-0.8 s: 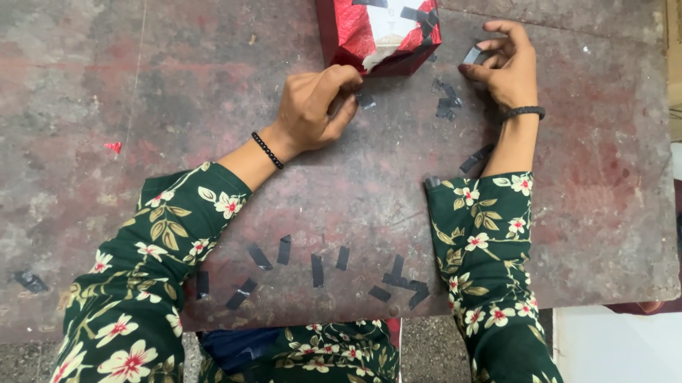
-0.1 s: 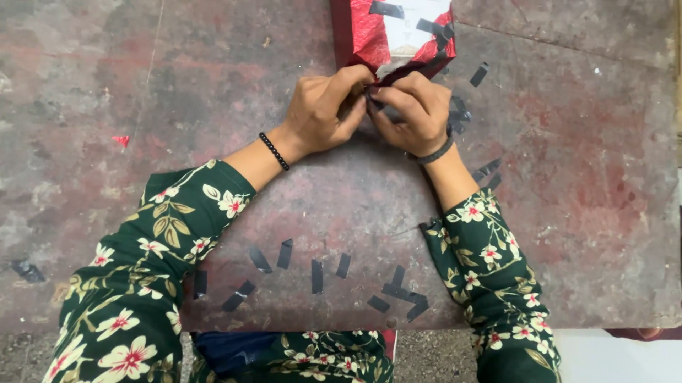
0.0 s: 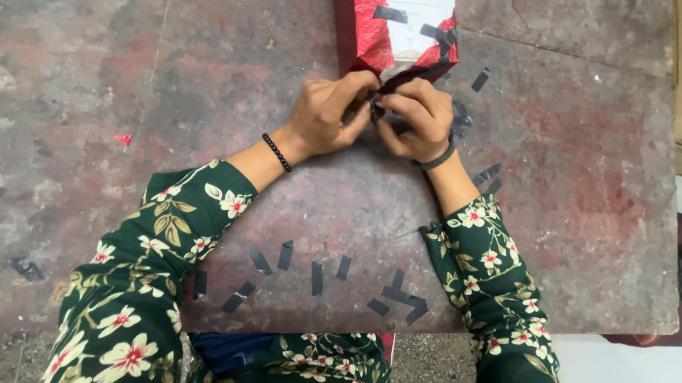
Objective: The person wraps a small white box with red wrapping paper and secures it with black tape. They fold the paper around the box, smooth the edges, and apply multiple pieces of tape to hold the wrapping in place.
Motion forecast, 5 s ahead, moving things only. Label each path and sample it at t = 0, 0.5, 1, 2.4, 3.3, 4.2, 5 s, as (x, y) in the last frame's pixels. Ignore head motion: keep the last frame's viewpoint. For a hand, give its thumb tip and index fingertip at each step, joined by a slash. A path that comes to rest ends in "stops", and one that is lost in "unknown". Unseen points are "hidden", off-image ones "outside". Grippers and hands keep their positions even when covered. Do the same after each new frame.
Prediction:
box wrapped in red paper: (397, 40) (400, 39) (399, 39) (413, 47) (407, 43) stops
short black tape piece: (377, 104) (397, 85) (401, 83) hidden hidden hidden (409, 73)
left hand: (369, 103)/(372, 79) (382, 112)/(377, 84) (363, 77)/(372, 56) (369, 68)/(367, 58) (368, 72)/(369, 61) (369, 65)/(379, 46) (375, 70)/(377, 60)
right hand: (379, 109)/(383, 98) (417, 86)/(423, 84) (426, 78)/(433, 77) (385, 102)/(388, 97) (391, 93)/(391, 88) (417, 80)/(420, 74) (424, 73)/(429, 66)

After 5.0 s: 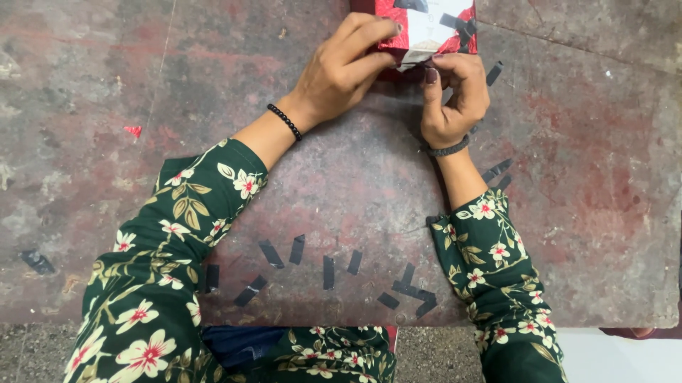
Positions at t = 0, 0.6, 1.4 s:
short black tape piece: (420, 67) (409, 57) (393, 63)
right hand: (435, 68)/(441, 60) (418, 68)/(421, 64) (393, 74)/(396, 67)

